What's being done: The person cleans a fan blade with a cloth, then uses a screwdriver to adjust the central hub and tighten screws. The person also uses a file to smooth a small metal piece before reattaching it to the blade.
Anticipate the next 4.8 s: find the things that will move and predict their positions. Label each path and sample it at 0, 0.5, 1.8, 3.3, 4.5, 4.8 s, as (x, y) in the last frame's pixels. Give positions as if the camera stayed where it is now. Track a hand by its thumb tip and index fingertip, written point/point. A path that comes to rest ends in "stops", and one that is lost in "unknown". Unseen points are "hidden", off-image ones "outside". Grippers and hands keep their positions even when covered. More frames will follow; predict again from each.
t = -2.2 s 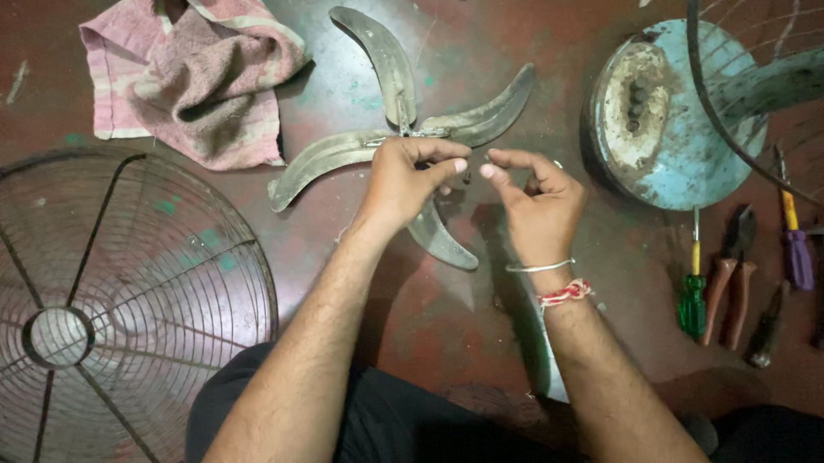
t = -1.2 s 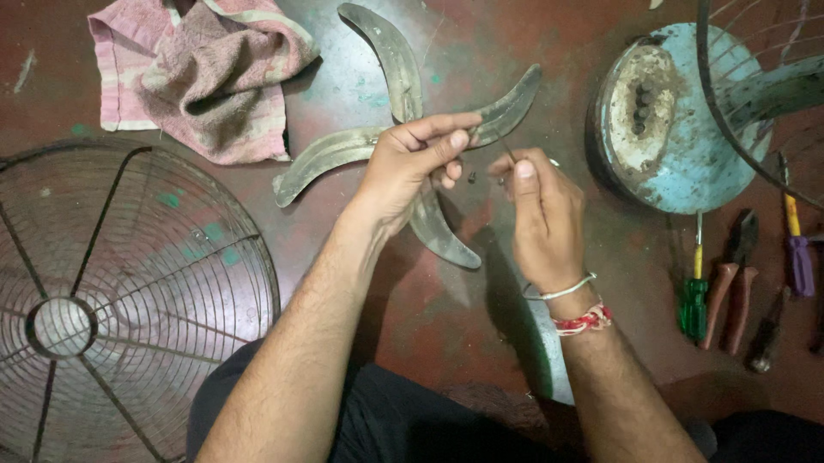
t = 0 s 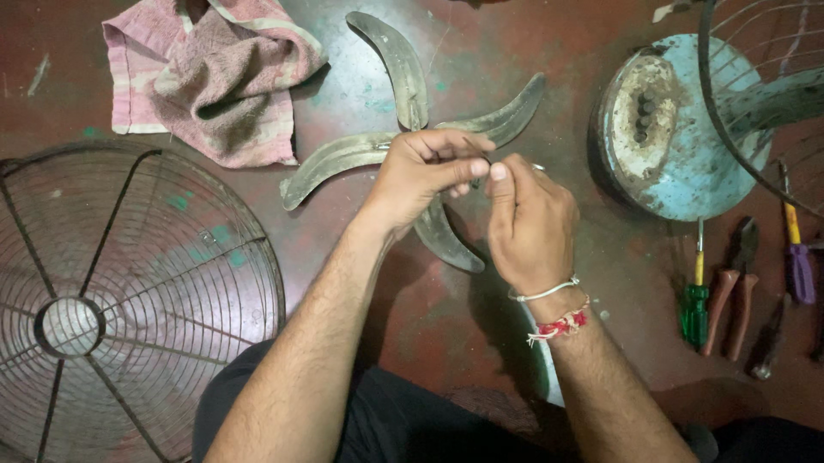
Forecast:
rusty hacksaw blade piece: (489, 161) (490, 162) (494, 172) (500, 175) (499, 170) (502, 167)
small dark screw: (488, 158) (487, 160) (492, 170) (498, 172) (496, 170) (490, 161)
left hand: (482, 164)/(488, 148) (482, 169)/(486, 150) (489, 180)/(490, 162) (490, 179)/(490, 159) (492, 180)/(498, 156) (491, 173)/(500, 150)
right hand: (498, 164)/(497, 187) (501, 164)/(503, 184) (506, 173)/(507, 191) (511, 176)/(511, 194) (511, 169)/(511, 188) (514, 168)/(512, 186)

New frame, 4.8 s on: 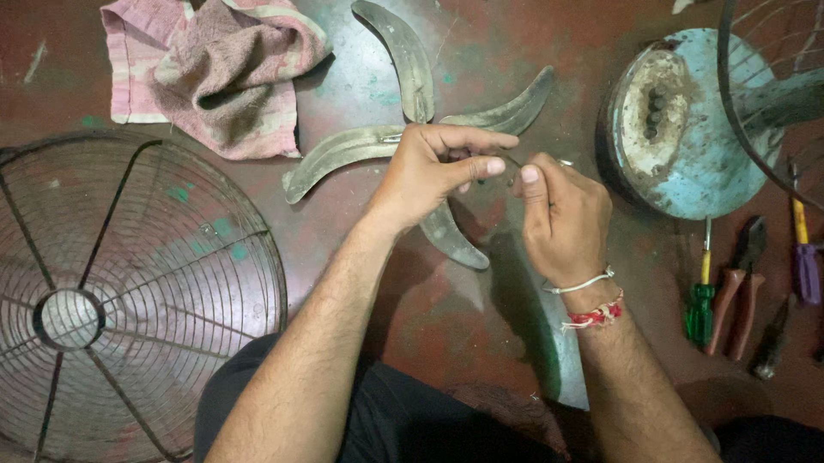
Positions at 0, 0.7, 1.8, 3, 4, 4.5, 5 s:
rusty hacksaw blade piece: (514, 161) (510, 162) (522, 163) (504, 163) (556, 159) (567, 156) (566, 167)
left hand: (501, 166)/(511, 143) (501, 173)/(502, 152) (501, 174)/(502, 154) (501, 175)/(502, 155) (497, 169)/(499, 138) (506, 164)/(502, 163) (490, 150)/(500, 164)
right hand: (527, 162)/(524, 180) (521, 161)/(524, 181) (533, 160)/(532, 180) (516, 162)/(522, 175) (513, 164)/(512, 157) (518, 159)/(521, 155) (525, 163)/(527, 157)

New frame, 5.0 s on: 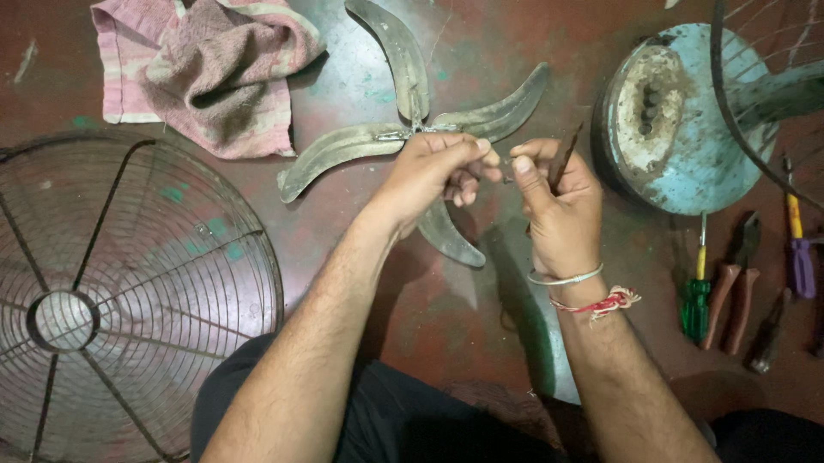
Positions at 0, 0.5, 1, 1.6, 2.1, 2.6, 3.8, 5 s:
rusty hacksaw blade piece: (560, 165) (556, 164) (559, 163) (541, 172) (552, 196) stops
green-handled screwdriver with yellow sleeve: (699, 279) (699, 279) (699, 279) (699, 279) (699, 279) (699, 279) (664, 235) (502, 180)
small dark screw: (506, 161) (502, 165) (498, 163) (486, 175) (499, 175) (511, 166) (529, 154) hidden
left hand: (484, 148)/(494, 162) (493, 163)/(497, 166) (481, 154)/(490, 164) (485, 182)/(479, 178) (489, 184)/(489, 174) (504, 180)/(502, 179) (528, 161)/(521, 150) (416, 153)/(404, 121)
right hand: (519, 161)/(521, 155) (508, 168)/(509, 162) (518, 169)/(519, 162) (508, 175)/(515, 168) (512, 185)/(518, 163) (533, 176)/(535, 168) (615, 210)/(616, 200) (462, 159)/(467, 147)

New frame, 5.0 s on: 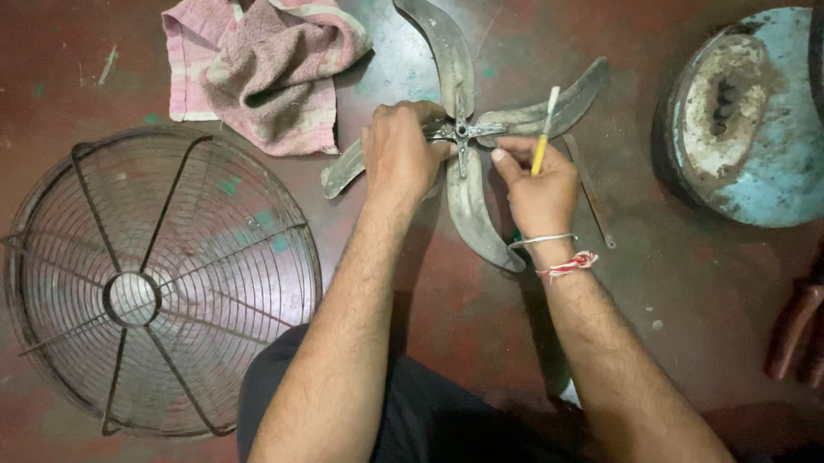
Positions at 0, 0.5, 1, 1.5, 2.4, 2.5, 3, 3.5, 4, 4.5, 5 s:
green-handled screwdriver with yellow sleeve: (534, 177) (519, 163) (510, 163) (506, 164) (507, 163) (505, 164) (503, 168) (498, 167) (498, 166) (501, 165) (538, 192)
left hand: (450, 149)/(439, 118) (452, 142)/(439, 121) (451, 143)/(438, 124) (449, 144)/(440, 128) (448, 144)/(437, 126) (448, 144)/(438, 126) (447, 144)/(437, 126) (448, 143)/(437, 125) (451, 145)/(441, 129) (453, 144)/(443, 128) (461, 142)/(457, 115)
right hand: (496, 156)/(501, 144) (475, 142)/(484, 135) (473, 143)/(483, 136) (475, 145)/(483, 136) (470, 144)/(478, 136) (467, 147)/(477, 135) (469, 148)/(479, 138) (472, 148)/(480, 139) (472, 145)/(483, 138) (471, 142)/(483, 140) (524, 188)/(526, 172)

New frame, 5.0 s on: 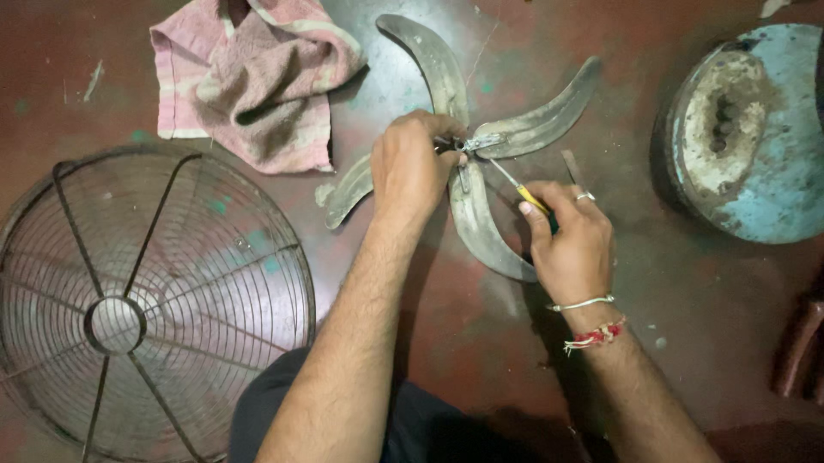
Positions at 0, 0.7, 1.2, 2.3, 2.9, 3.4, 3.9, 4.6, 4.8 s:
green-handled screwdriver with yellow sleeve: (546, 213) (533, 212) (536, 205) (537, 197) (541, 198) (539, 197) (538, 197) (542, 204) (540, 195)
right hand: (530, 204)/(532, 189) (520, 206)/(513, 179) (522, 196)/(521, 183) (517, 189)/(520, 177) (508, 192)/(533, 176) (512, 178)/(522, 179) (509, 177)/(524, 184) (505, 188)/(526, 182) (509, 180)/(523, 179)

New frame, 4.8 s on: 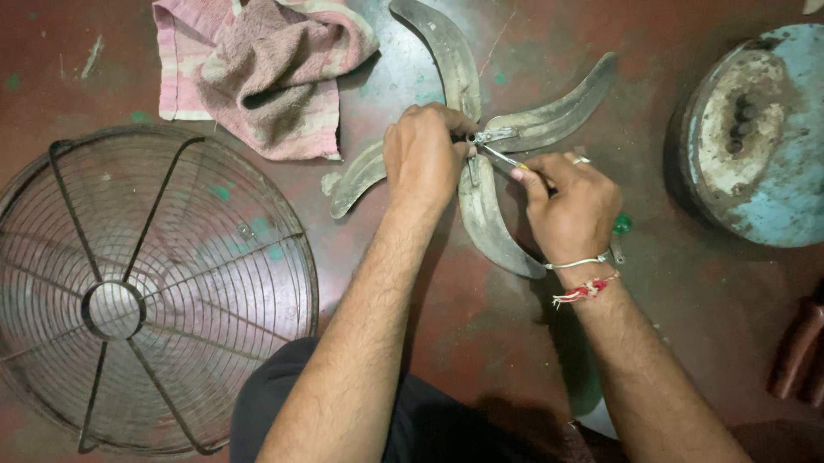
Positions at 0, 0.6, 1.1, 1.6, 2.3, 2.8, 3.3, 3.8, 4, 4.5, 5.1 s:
green-handled screwdriver with yellow sleeve: (548, 184) (547, 185) (550, 189) (543, 187) (542, 185) (531, 193) (557, 174) (546, 182) (544, 182) (536, 192) (548, 196)
right hand: (517, 169)/(531, 168) (515, 169)/(532, 171) (513, 170)/(528, 167) (511, 173)/(527, 168) (507, 164)/(520, 162) (513, 166)/(513, 182) (511, 162)/(533, 160) (507, 169)/(518, 159) (504, 170)/(519, 159) (510, 162)/(518, 163) (532, 196)/(553, 184)

